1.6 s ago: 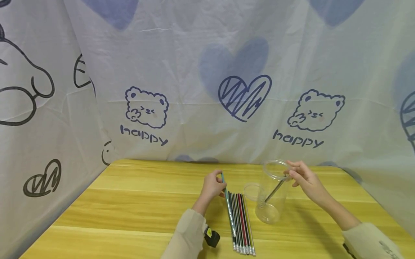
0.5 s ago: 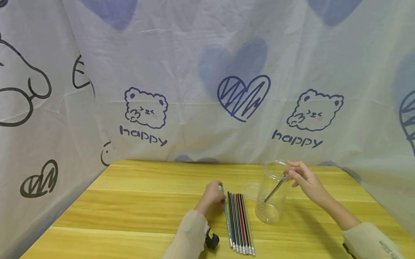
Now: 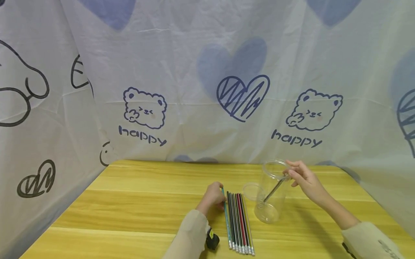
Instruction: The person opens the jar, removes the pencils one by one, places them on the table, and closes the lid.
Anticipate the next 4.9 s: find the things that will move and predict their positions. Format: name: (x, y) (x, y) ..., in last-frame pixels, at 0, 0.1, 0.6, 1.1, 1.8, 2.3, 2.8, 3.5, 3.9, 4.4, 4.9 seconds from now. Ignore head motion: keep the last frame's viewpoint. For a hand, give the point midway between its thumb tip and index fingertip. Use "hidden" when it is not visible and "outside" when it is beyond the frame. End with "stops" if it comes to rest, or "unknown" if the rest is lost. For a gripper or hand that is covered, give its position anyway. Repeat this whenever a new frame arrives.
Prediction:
teal pencil: (226, 218) (226, 218) (227, 221) (227, 222) (226, 198) stops
left hand: (222, 190) (222, 190) (224, 193) (225, 194) (224, 188) (227, 183) (235, 177) (249, 167) (263, 164) (276, 171) (281, 174)

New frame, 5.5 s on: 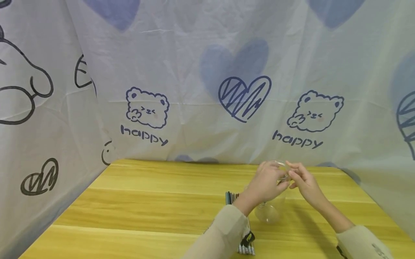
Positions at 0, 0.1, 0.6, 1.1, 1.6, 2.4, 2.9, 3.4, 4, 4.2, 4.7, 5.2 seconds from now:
black striped pencil: (269, 200) (268, 201) (275, 197) (276, 189) (276, 181) (271, 169) (266, 160) (261, 155) (250, 152) (249, 154) (244, 165) (241, 179)
left hand: (283, 177) (284, 178) (283, 177) (281, 167) (272, 156) (263, 150) (253, 142) (242, 137) (229, 134) (227, 136) (224, 144) (224, 153)

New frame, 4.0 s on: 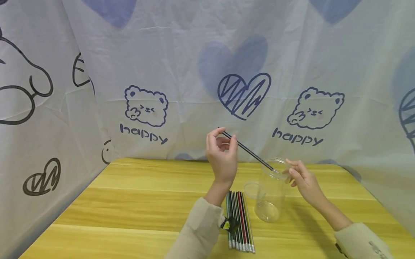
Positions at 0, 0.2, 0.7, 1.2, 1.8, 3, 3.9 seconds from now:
black striped pencil: (248, 150) (247, 152) (242, 164) (239, 179) (234, 186) (229, 203) (224, 213)
left hand: (227, 132) (226, 134) (223, 143) (223, 152) (222, 160) (225, 175) (222, 188)

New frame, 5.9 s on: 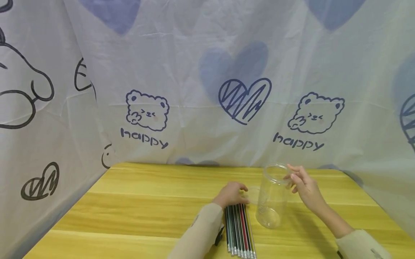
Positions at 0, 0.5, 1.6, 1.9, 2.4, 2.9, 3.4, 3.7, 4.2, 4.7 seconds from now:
clear plastic lid: (254, 195) (253, 195) (253, 196) (252, 195) (250, 189) (249, 185) (248, 180) (245, 178) (239, 172) (237, 168)
left hand: (245, 193) (245, 196) (242, 197) (242, 196) (243, 191) (245, 181) (244, 175) (242, 173) (233, 165) (234, 161)
right hand: (284, 168) (284, 168) (284, 168) (284, 168) (284, 168) (285, 168) (284, 168) (284, 168) (276, 176) (270, 175)

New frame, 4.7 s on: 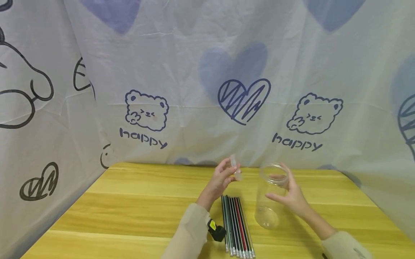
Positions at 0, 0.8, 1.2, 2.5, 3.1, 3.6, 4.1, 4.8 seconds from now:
clear plastic lid: (236, 168) (239, 160) (247, 166) (248, 172) stops
clear plastic jar: (271, 196) (260, 196) stops
left hand: (233, 161) (239, 156) (249, 162) (248, 168) (248, 170) (251, 173) (249, 167) (251, 170)
right hand: (269, 175) (250, 177) (250, 177) (245, 177) stops

